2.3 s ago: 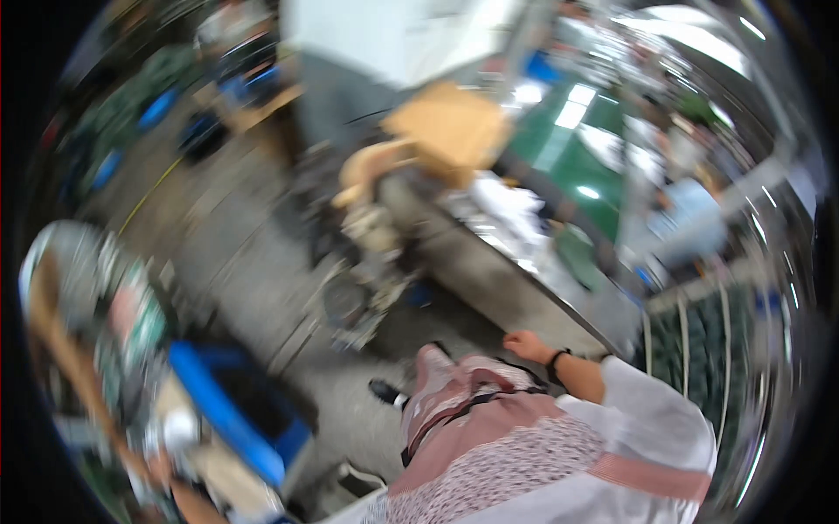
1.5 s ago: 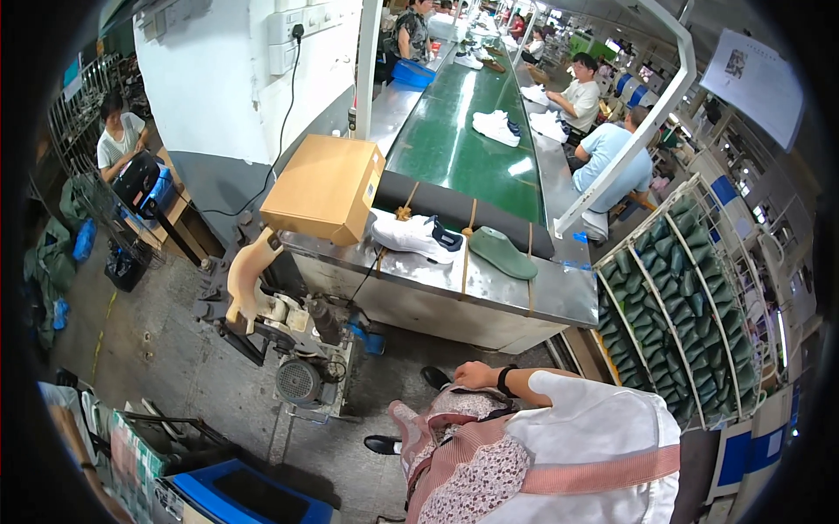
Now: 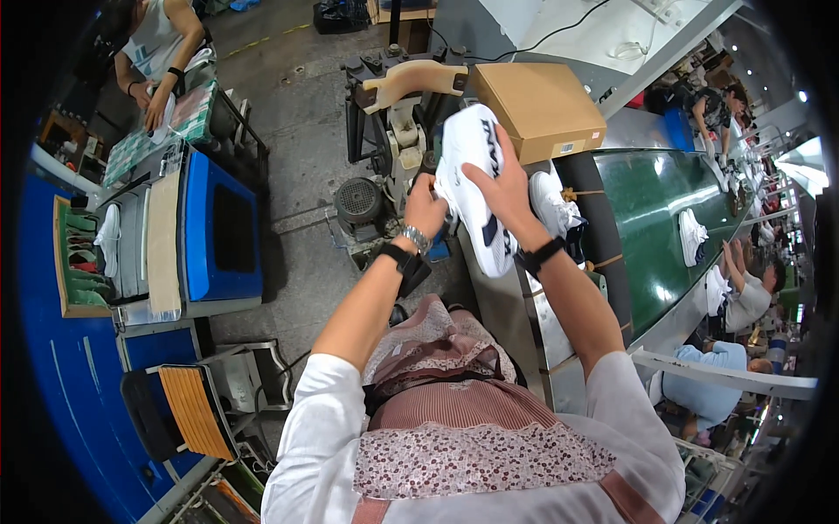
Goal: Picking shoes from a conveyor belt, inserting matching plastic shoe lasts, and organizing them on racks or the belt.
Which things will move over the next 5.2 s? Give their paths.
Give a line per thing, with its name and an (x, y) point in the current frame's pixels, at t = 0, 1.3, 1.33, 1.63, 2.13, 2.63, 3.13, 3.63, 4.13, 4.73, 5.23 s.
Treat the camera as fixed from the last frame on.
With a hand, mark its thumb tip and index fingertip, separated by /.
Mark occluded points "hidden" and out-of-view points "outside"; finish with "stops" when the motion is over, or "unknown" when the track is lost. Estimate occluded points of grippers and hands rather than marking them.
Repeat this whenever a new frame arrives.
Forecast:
white sneaker with navy heel: (475, 190) (398, 175) (400, 176) (403, 210) (356, 320) (435, 330) (495, 306) (516, 291) (511, 275) (519, 272) (512, 288)
green plastic shoe last: hidden hidden hidden hidden (432, 191) (617, 244) (616, 340) stops
left hand: (442, 199)/(441, 187) (456, 192)/(480, 198) (458, 194)/(482, 200) (447, 238)/(480, 245) (365, 355)/(373, 324) (442, 363)/(444, 328) (529, 330)/(532, 290) (547, 306)/(554, 278) (548, 217)/(545, 245) (544, 197)/(566, 224) (562, 210)/(581, 248)
right hand: (470, 169)/(502, 128) (426, 197)/(462, 134) (425, 198)/(461, 134) (431, 238)/(481, 176) (462, 181)/(425, 184) (605, 280)/(622, 254) (622, 336)/(641, 329) (631, 310)/(634, 298) (611, 280)/(625, 246) (613, 282)/(630, 233) (560, 282)/(560, 257)

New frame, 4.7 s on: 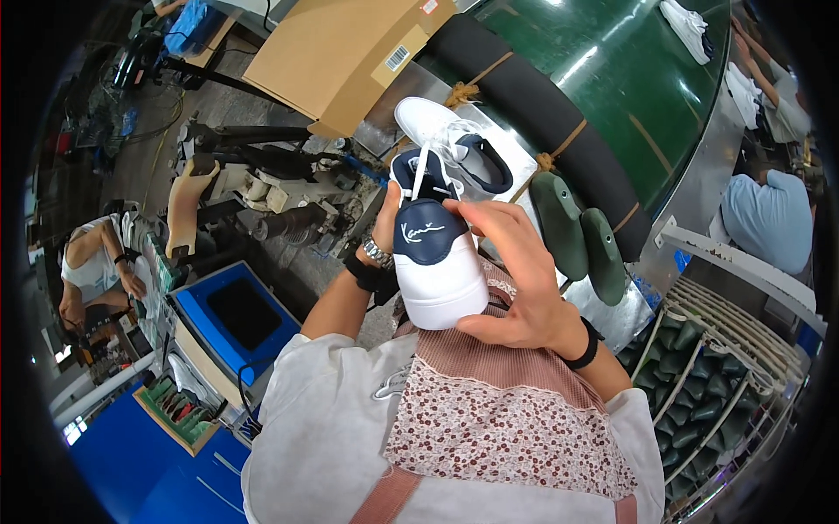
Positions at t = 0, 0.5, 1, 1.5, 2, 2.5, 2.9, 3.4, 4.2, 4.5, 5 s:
white sneaker with navy heel: (433, 242) (431, 268) (415, 279) (440, 269) (419, 239) (483, 206) (592, 93) (617, 112) (642, 130) stops
white sneaker with navy heel: (455, 144) (455, 144) (518, 217) (561, 276) (542, 268) (568, 240) (630, 150) (639, 101) (658, 107) stops
green plastic shoe last: (558, 225) (558, 225) (558, 225) (558, 225) (558, 225) (558, 225) (558, 225) (558, 225) (550, 214) (568, 293) (581, 304)
green plastic shoe last: (602, 255) (602, 255) (602, 255) (602, 255) (602, 255) (602, 255) (602, 255) (602, 255) (602, 255) (608, 269) (593, 278)
left hand: (375, 174)/(442, 166) (380, 200)/(459, 209) (382, 203)/(444, 203) (458, 189)/(503, 202) (464, 179)/(487, 205) (450, 125)/(473, 126) (445, 177)/(452, 188) (439, 212)/(440, 218) (600, 167)/(595, 155) (614, 211)/(611, 204) (570, 260)/(565, 249)
right hand: (454, 318)/(467, 207) (503, 212)/(483, 187) (524, 180)/(506, 146) (641, 208)/(551, 220) (605, 192)/(537, 215) (563, 207)/(545, 215) (662, 103)/(635, 110) (658, 134)/(664, 125) (526, 230)/(556, 223) (568, 300)/(591, 293) (573, 292)/(558, 311)

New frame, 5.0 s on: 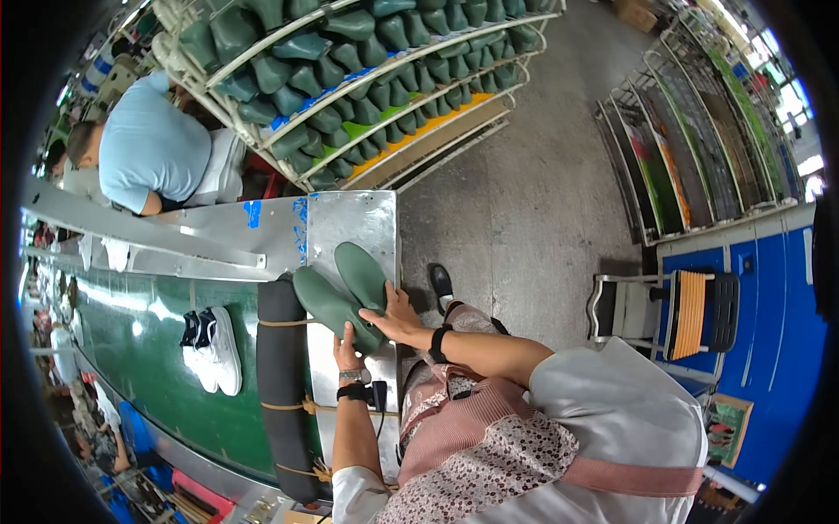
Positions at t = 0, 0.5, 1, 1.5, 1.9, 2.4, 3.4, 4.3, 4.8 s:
green plastic shoe last: (366, 279) (422, 229) (426, 128) (395, 137) hidden hidden hidden hidden hidden
green plastic shoe last: (334, 309) (390, 242) (413, 167) (359, 153) hidden hidden hidden hidden hidden
white sneaker with navy heel: hidden hidden hidden hidden hidden (664, 473) (671, 488) (709, 458) (694, 499)
white sneaker with navy heel: hidden hidden hidden hidden hidden (638, 503) (638, 503) (648, 490) (584, 485)
green plastic shoe last: hidden hidden hidden hidden hidden hidden (664, 473) (688, 435) (689, 438)
green plastic shoe last: hidden hidden hidden hidden hidden hidden (665, 486) (660, 484) (574, 503)
left hand: (346, 322)/(346, 318) (420, 271)/(400, 264) (430, 173)/(406, 179) (363, 145)/(351, 153) (419, 146)/(409, 151) (535, 296)/(536, 302) (645, 495)/(656, 483) (674, 439)/(681, 437) (675, 440)/(682, 435)
right hand: (361, 312)/(393, 282) (445, 256)/(438, 231) (438, 140)/(436, 120) (387, 128)/(388, 125) (395, 133)/(389, 122) (485, 197)/(476, 203) (591, 493)/(584, 497) (648, 500)/(644, 504) (569, 500)/(562, 505)

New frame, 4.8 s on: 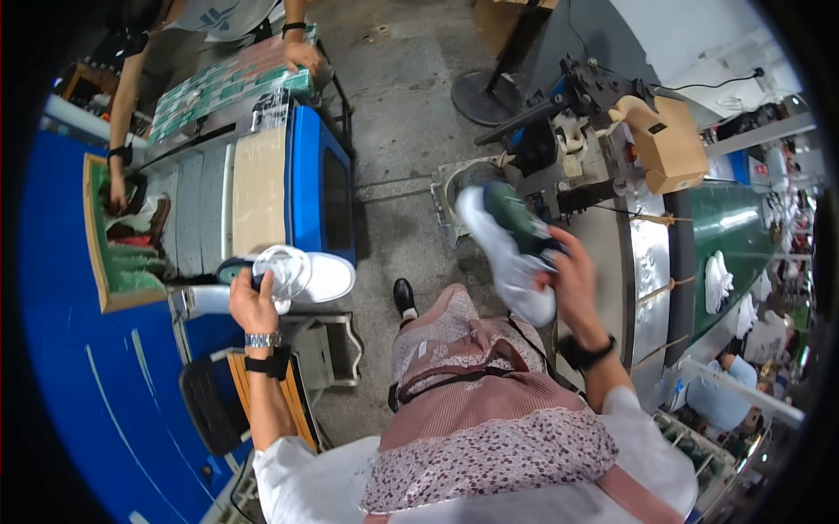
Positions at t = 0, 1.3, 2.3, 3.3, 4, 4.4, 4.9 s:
white sneaker with navy heel: (291, 275) (711, 326) (659, 259) (646, 235) (651, 256) (616, 338) (663, 346)
white sneaker with navy heel: (509, 255) (679, 319) stops
green plastic shoe last: (236, 274) (629, 258) hidden hidden hidden (604, 205) (699, 268)
green plastic shoe last: (514, 216) (680, 297) stops
left hand: (269, 272)/(255, 278) (664, 330)/(654, 327) (624, 255)/(620, 241) (628, 237)/(647, 226) (626, 266)/(633, 261) (575, 368)/(571, 330) (627, 379)/(617, 318)
right hand: (556, 255)/(548, 233) (678, 285)/(657, 278) (668, 239)/(679, 208) (635, 219)/(665, 175) (651, 254)/(696, 223) (657, 218)/(615, 216) (691, 309)/(717, 284)

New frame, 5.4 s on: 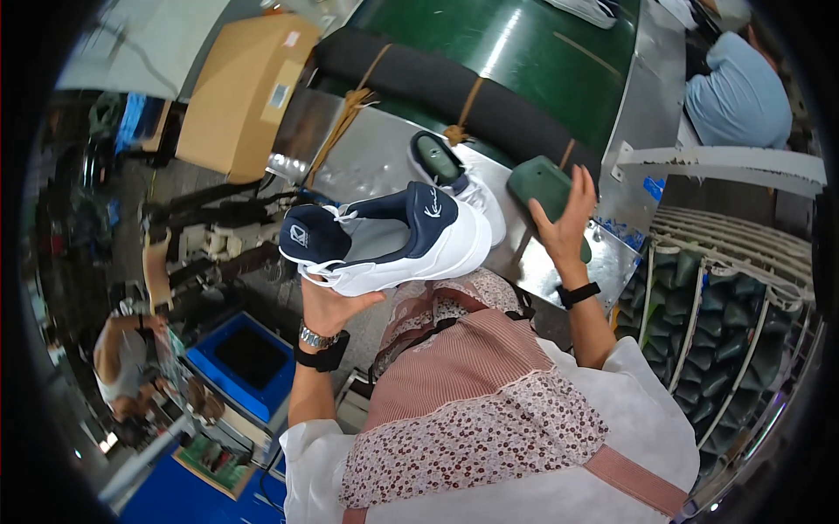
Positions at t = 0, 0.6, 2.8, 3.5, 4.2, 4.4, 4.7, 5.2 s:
white sneaker with navy heel: (387, 241) (363, 150) (368, 128) stops
white sneaker with navy heel: (461, 187) (461, 187) (388, 213) (267, 225) (262, 220) (260, 220) (267, 237) (266, 245)
green plastic shoe last: (548, 203) (535, 222) stops
green plastic shoe last: (437, 157) hidden (297, 229) hidden hidden hidden hidden hidden
left hand: (381, 296)/(346, 244) (359, 205)/(325, 180) (324, 298)/(313, 290) (256, 278)/(249, 277) (249, 278)/(246, 278) (246, 271)/(245, 270) (243, 302)/(253, 262) (240, 304)/(245, 265)
right hand: (537, 199)/(580, 166) (393, 149)/(395, 132) (368, 171)/(327, 193) (211, 279)/(188, 218) (205, 281)/(180, 224) (207, 287)/(185, 230) (218, 300)/(191, 246) (220, 308)/(189, 260)

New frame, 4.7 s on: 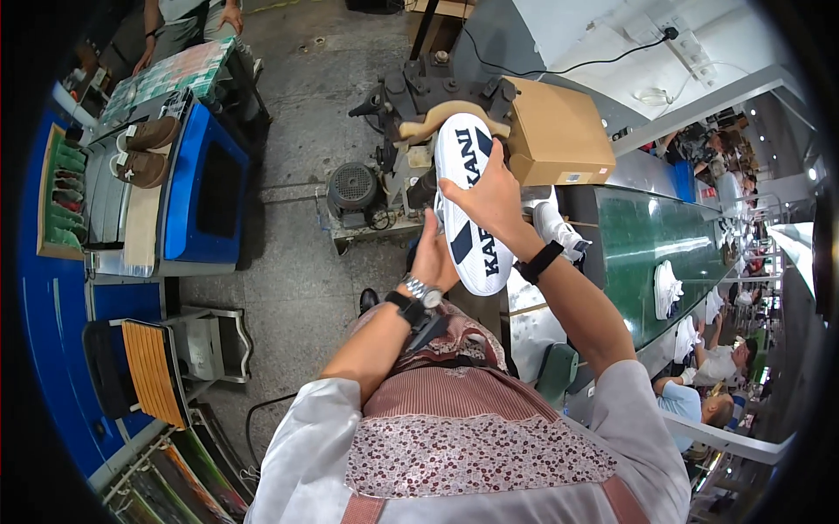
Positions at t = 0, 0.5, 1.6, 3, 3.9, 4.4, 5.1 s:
white sneaker with navy heel: (472, 203) (470, 207) (351, 303) (581, 316) (559, 276) (561, 274) (552, 266)
green plastic shoe last: (556, 372) (556, 372) (556, 372) (556, 372) (556, 372) (556, 372) (576, 391)
green plastic shoe last: hidden hidden (481, 228) (549, 378) stops
left hand: (428, 207)/(474, 207) (431, 205)/(469, 198) (341, 317)/(351, 301) (524, 309)/(538, 280) (532, 276)/(543, 253) (532, 278)/(539, 263) (553, 287)/(572, 279)
right hand: (446, 183)/(496, 141) (446, 191)/(502, 150) (487, 313)/(528, 258) (624, 353)/(638, 332) (577, 306)/(588, 293) (591, 287)/(592, 287) (555, 380)/(574, 378)

